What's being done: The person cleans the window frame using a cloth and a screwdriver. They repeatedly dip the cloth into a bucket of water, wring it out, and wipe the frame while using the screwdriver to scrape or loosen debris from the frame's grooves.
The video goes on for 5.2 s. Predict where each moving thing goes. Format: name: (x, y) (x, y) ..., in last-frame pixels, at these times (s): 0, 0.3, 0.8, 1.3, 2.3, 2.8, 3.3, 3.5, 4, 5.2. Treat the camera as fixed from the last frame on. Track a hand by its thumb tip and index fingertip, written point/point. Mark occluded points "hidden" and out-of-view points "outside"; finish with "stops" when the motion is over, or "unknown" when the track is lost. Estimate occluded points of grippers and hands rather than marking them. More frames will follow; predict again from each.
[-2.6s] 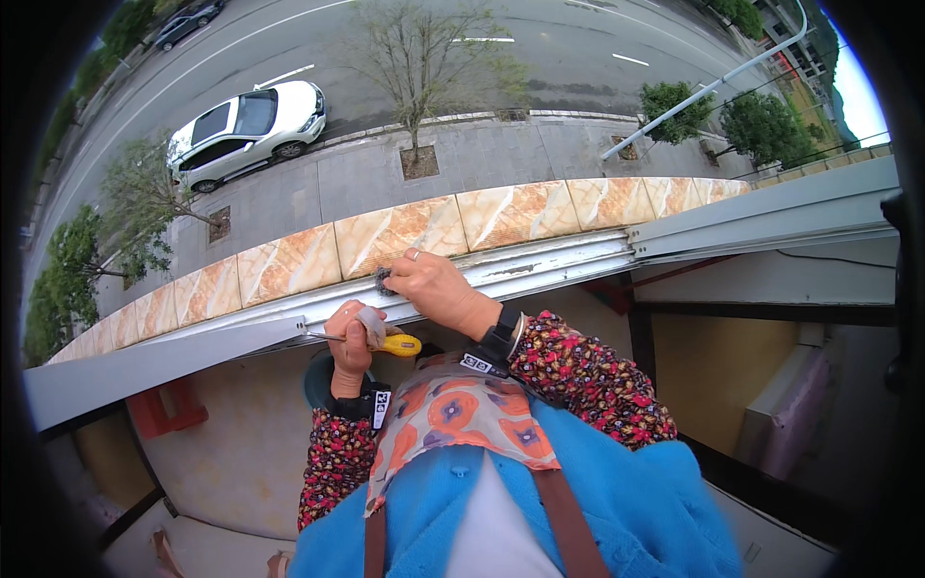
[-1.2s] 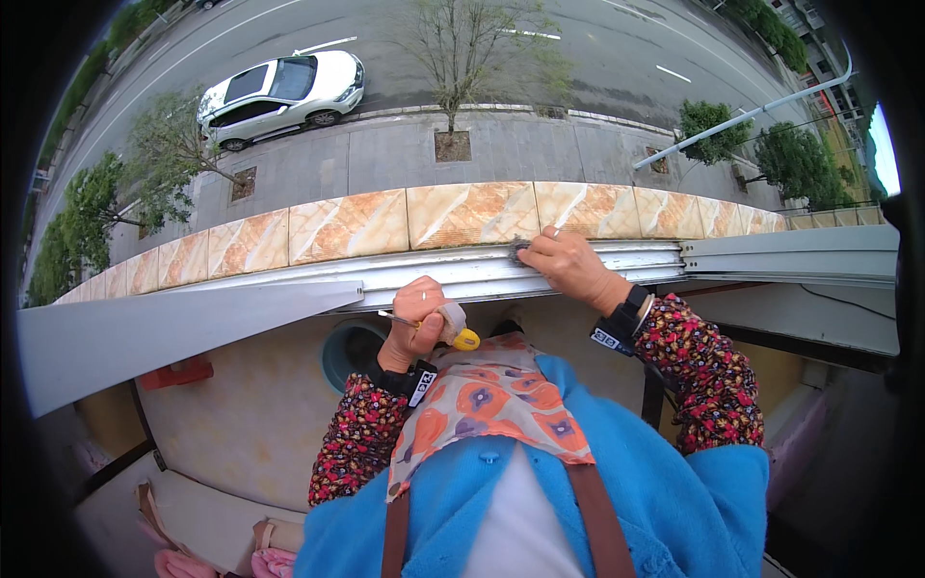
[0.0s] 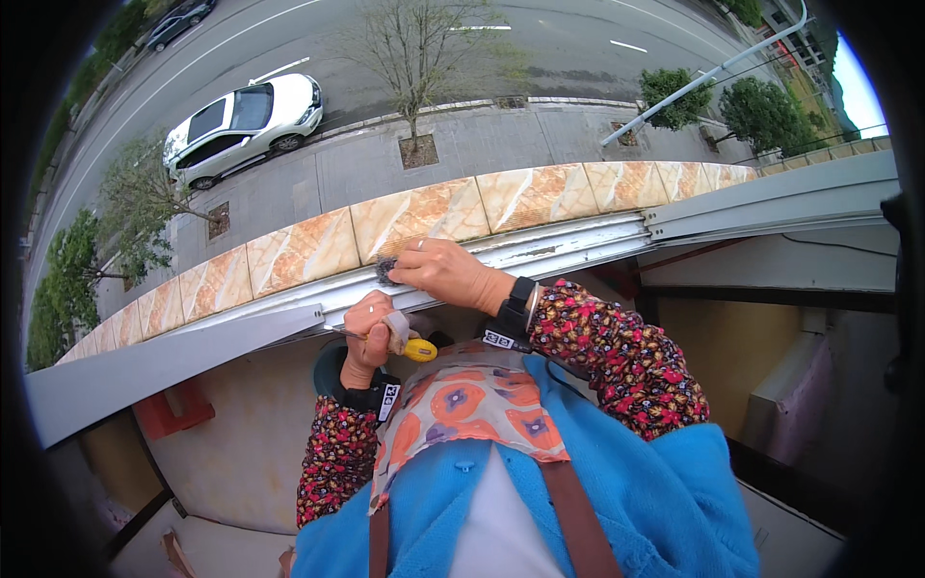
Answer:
gray steel wool scrubber: (386, 270) (580, 227) (603, 221) (610, 219) (595, 234) (502, 256) (524, 253) (544, 246) (486, 261) (589, 237)
right hand: (415, 279)/(402, 275) (596, 231)/(590, 230) (612, 222)/(611, 219) (624, 225)/(616, 224) (605, 238)/(594, 223) (526, 258)/(513, 255) (546, 256)/(531, 255) (563, 250)/(549, 248) (525, 264)/(512, 263) (599, 235)/(589, 237)

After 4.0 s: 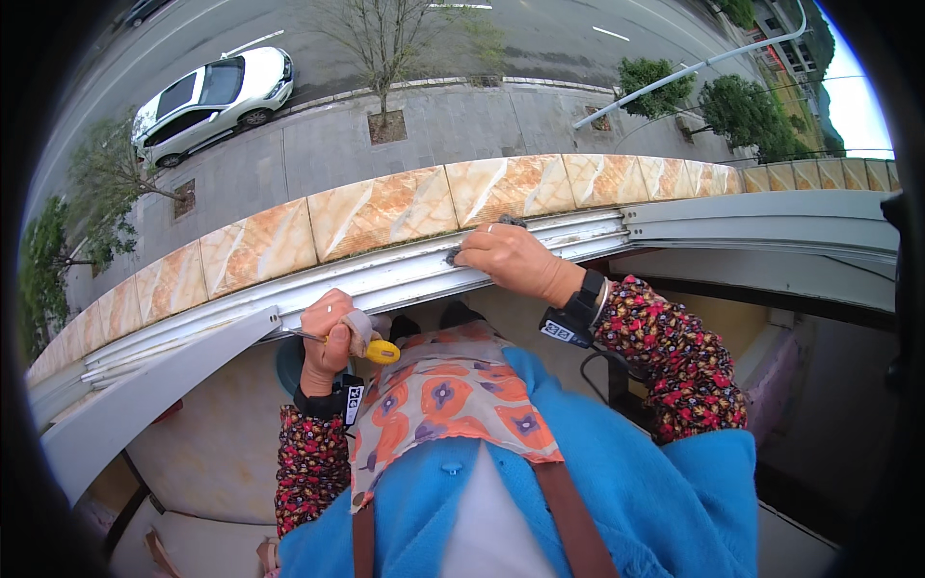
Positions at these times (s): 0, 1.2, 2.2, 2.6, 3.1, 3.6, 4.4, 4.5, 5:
gray steel wool scrubber: (454, 257) (563, 234) (485, 250) (509, 247) (579, 232) (532, 240) (439, 257) (472, 248) (477, 245)
right hand: (495, 262)/(481, 260) (574, 233)/(564, 234) (539, 245)/(531, 244) (560, 240)/(556, 236) (593, 232)/(590, 226) (554, 239)/(555, 237) (472, 247)/(463, 246) (505, 241)/(499, 241) (492, 241)/(489, 242)

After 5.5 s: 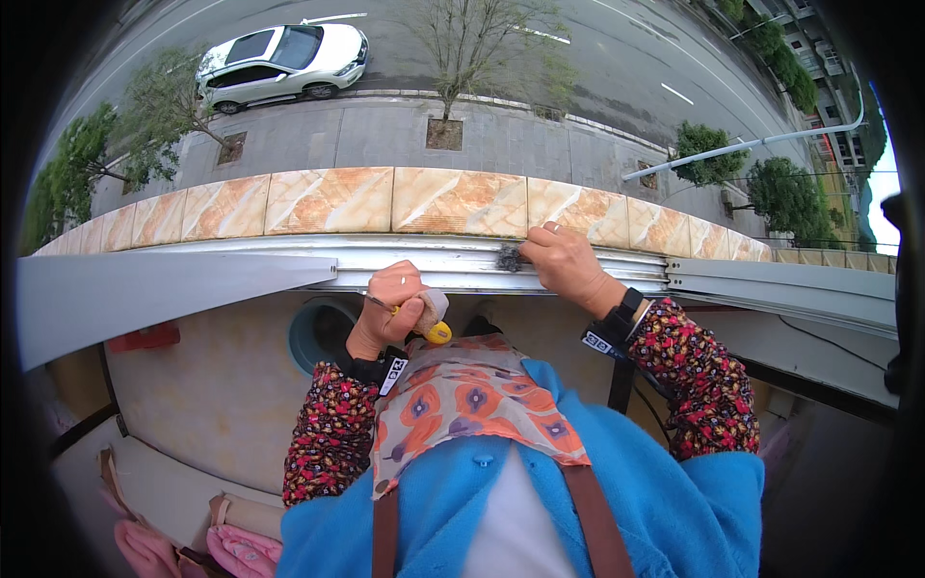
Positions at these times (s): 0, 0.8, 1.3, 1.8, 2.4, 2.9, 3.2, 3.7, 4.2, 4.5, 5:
gray steel wool scrubber: (512, 259) (468, 255) (380, 215) (348, 234) (360, 237) (555, 252) (508, 247) (540, 263) (505, 258) (579, 265) (534, 261)
beige cleaning cloth: (431, 308) (434, 312) (436, 301) (440, 297) (434, 299) (433, 301) (422, 301) stops
left hand: (423, 303)/(425, 301) (424, 310)/(426, 305) (426, 299)/(424, 301) (432, 295)/(423, 301) (426, 294)/(420, 299) (423, 298)/(421, 300) (415, 296)/(413, 299) stops
right hand: (521, 258)/(518, 257) (484, 254)/(480, 253) (402, 220)/(402, 210) (363, 237)/(354, 230) (383, 238)/(373, 237) (556, 250)/(543, 248) (526, 248)/(519, 245) (558, 272)/(547, 267) (539, 277)/(527, 270) (585, 275)/(576, 269) (564, 277)/(554, 271)

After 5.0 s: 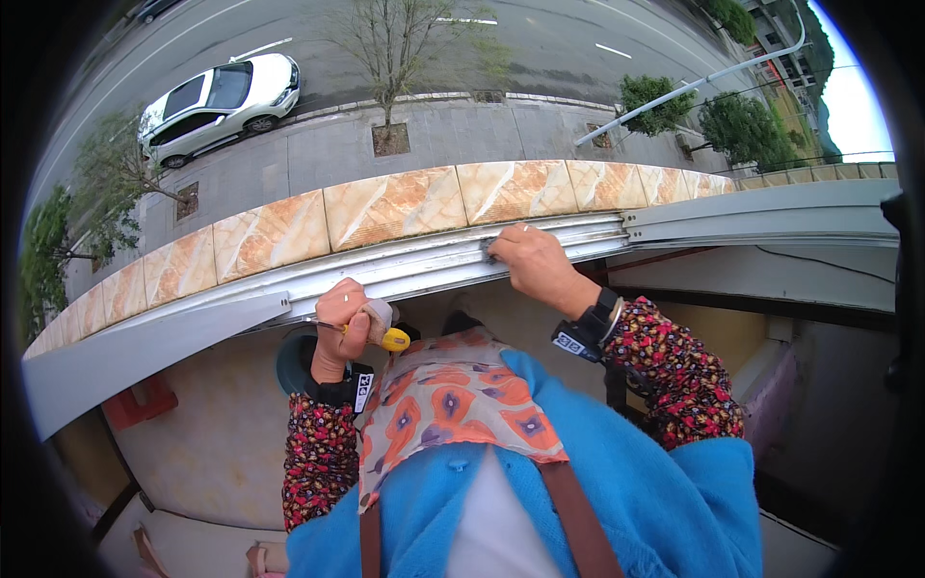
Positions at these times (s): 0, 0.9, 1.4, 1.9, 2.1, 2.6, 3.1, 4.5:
gray steel wool scrubber: (490, 250) (534, 258) (478, 270) (455, 265) (433, 276) (413, 271) (393, 274) (403, 270)
yellow-handled screwdriver: (367, 332) (371, 329) (370, 329) (370, 354) (364, 365) (359, 360) (362, 363) (386, 380)
beige cleaning cloth: (379, 316) (384, 316) (389, 316) (382, 338) (378, 349) (374, 346) (372, 346) (395, 363)
left hand: (366, 314)/(373, 317) (375, 312)/(377, 311) (379, 312)/(381, 314) (370, 339)/(376, 340) (363, 350)/(371, 349) (362, 348)/(368, 344) (363, 349)/(367, 345) (387, 364)/(387, 362)
right hand: (525, 259)/(512, 255) (549, 250)/(544, 246) (480, 284)/(470, 260) (452, 272)/(448, 256) (427, 281)/(428, 264) (413, 276)/(411, 267) (409, 282)/(406, 280) (364, 301)/(360, 296)

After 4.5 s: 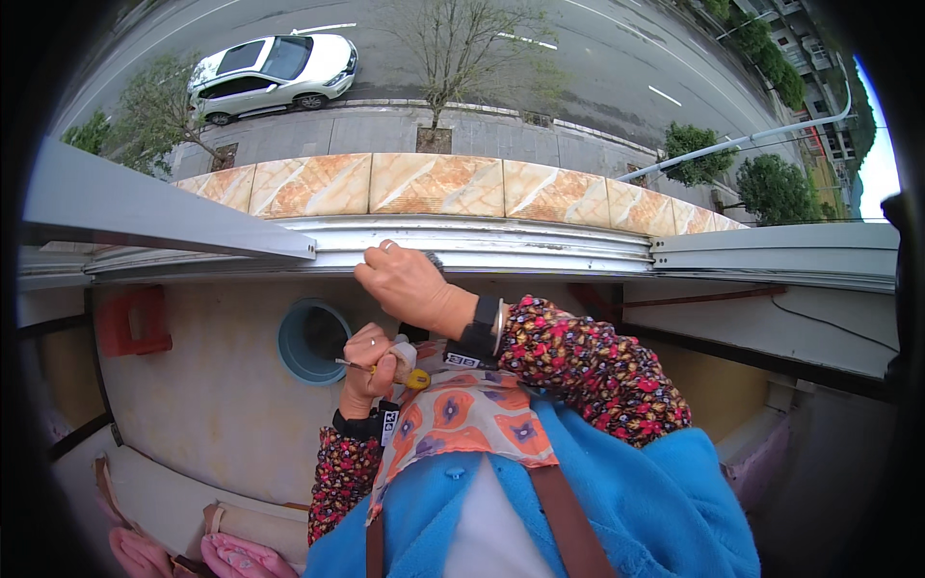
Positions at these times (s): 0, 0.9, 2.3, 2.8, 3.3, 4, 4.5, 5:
gray steel wool scrubber: (431, 262) (567, 262) (589, 258) (613, 244) (616, 240) (608, 237) (598, 250) (558, 249)
yellow-handled screwdriver: (390, 373) (417, 346) (417, 339) (417, 333) (415, 332) (396, 337) stops
beige cleaning cloth: (403, 357) (432, 337) (436, 332) (439, 330) (438, 329) (415, 331) stops
left hand: (395, 355)/(394, 354) (430, 331)/(423, 336) (431, 324)/(421, 329) (435, 325)/(425, 325) (433, 324)/(426, 323) (412, 325)/(399, 324) stops
right hand: (384, 285)/(381, 280) (570, 270)/(567, 264) (608, 266)/(602, 258) (631, 253)/(625, 249) (623, 249)/(615, 243) (610, 246)/(601, 239) (605, 255)/(596, 247) (588, 259)/(579, 255)

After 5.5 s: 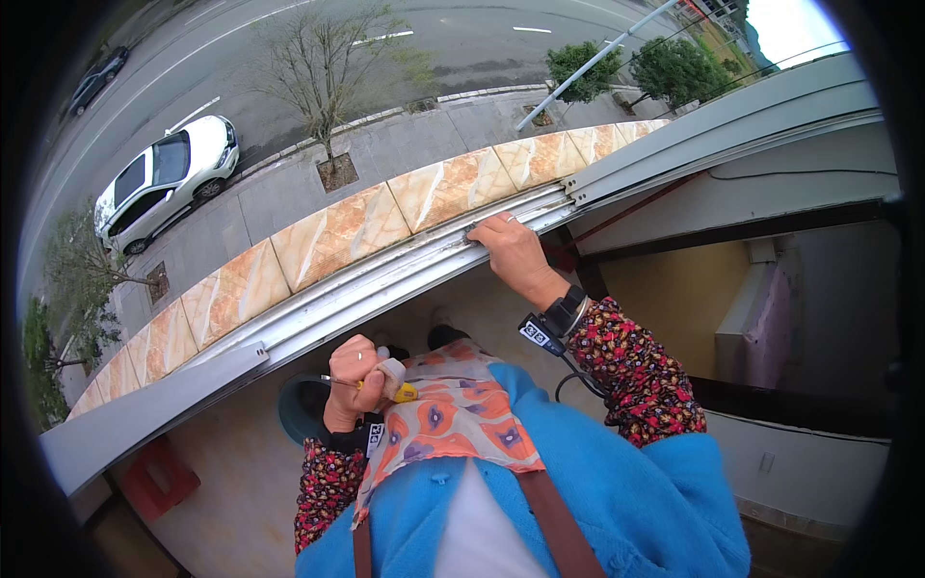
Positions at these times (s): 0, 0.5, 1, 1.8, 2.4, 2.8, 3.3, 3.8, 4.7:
gray steel wool scrubber: (470, 237) (517, 234) (535, 227) (464, 273) (321, 394) hidden hidden hidden hidden
yellow-handled screwdriver: (377, 387) (387, 385) (393, 383) (393, 387) (358, 459) (361, 473) (409, 296) (510, 228) (601, 236)
beige cleaning cloth: (392, 374) (402, 373) (408, 371) (410, 373) (345, 441) (366, 472) (364, 403) (293, 328) (478, 221)
left hand: (379, 373)/(376, 375) (396, 370)/(384, 372) (402, 368)/(392, 370) (403, 372)/(394, 376) (344, 449)/(348, 452) (331, 483)/(342, 463) (356, 407)/(317, 389) (309, 341)/(285, 332) (488, 210)/(492, 202)
right hand: (501, 239)/(490, 239) (547, 234)/(536, 231) (554, 233)/(544, 225) (489, 271)/(475, 268) (328, 385)/(316, 378) (353, 468)/(324, 449) (431, 318)/(414, 312) (524, 249)/(502, 251) (606, 258)/(589, 251)

